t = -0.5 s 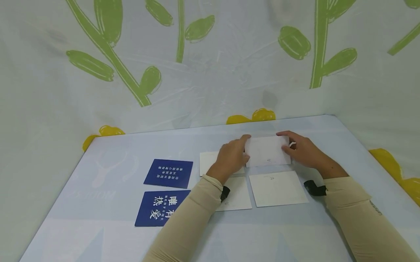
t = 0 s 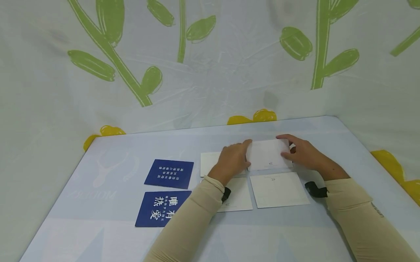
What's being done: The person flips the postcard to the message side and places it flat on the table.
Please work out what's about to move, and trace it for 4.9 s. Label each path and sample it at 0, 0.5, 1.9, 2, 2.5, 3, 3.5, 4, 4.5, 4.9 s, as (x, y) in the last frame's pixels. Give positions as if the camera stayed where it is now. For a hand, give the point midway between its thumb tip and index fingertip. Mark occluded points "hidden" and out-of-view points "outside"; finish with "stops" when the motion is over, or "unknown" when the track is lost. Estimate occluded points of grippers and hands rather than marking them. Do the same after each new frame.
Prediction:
left hand: (250, 153) (250, 156) (250, 163) (250, 163) (250, 163) (265, 148) (248, 164) (208, 174) (183, 170) (173, 172)
right hand: (278, 146) (277, 150) (276, 155) (276, 155) (273, 158) stops

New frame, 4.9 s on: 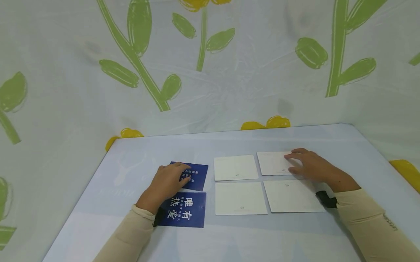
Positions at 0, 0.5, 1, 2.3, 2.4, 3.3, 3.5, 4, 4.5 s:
blue postcard with small white text: (189, 175) (189, 175) (189, 175) (184, 175) (183, 175) (184, 174) (185, 172) (184, 168) (187, 166)
left hand: (189, 174) (189, 177) (190, 181) (189, 180) (189, 180) (190, 182) (190, 182) (189, 177) (190, 174)
right hand: (287, 164) (267, 163) (231, 172) (201, 174) (202, 174) (201, 178) (200, 178) (200, 177) (200, 173)

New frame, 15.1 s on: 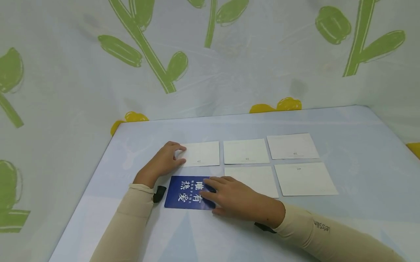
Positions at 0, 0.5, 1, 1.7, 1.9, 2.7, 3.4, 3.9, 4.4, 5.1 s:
left hand: (184, 155) (184, 156) (188, 155) (195, 194) (194, 197) (194, 199) (192, 200) (193, 202) (187, 199) (179, 197)
right hand: (204, 205) (207, 206) (208, 205) (209, 205) (209, 205) (209, 203) (208, 204) (208, 203) (207, 200) (207, 196)

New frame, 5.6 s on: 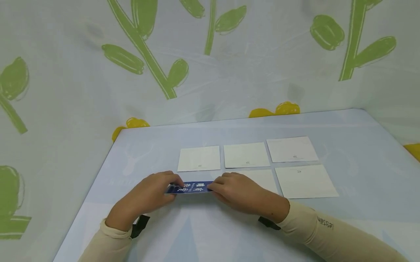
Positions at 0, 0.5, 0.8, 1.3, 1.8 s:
left hand: (177, 194) (175, 188) (176, 185) (176, 180) (179, 183)
right hand: (210, 193) (212, 186) (213, 184) (212, 179) (212, 178)

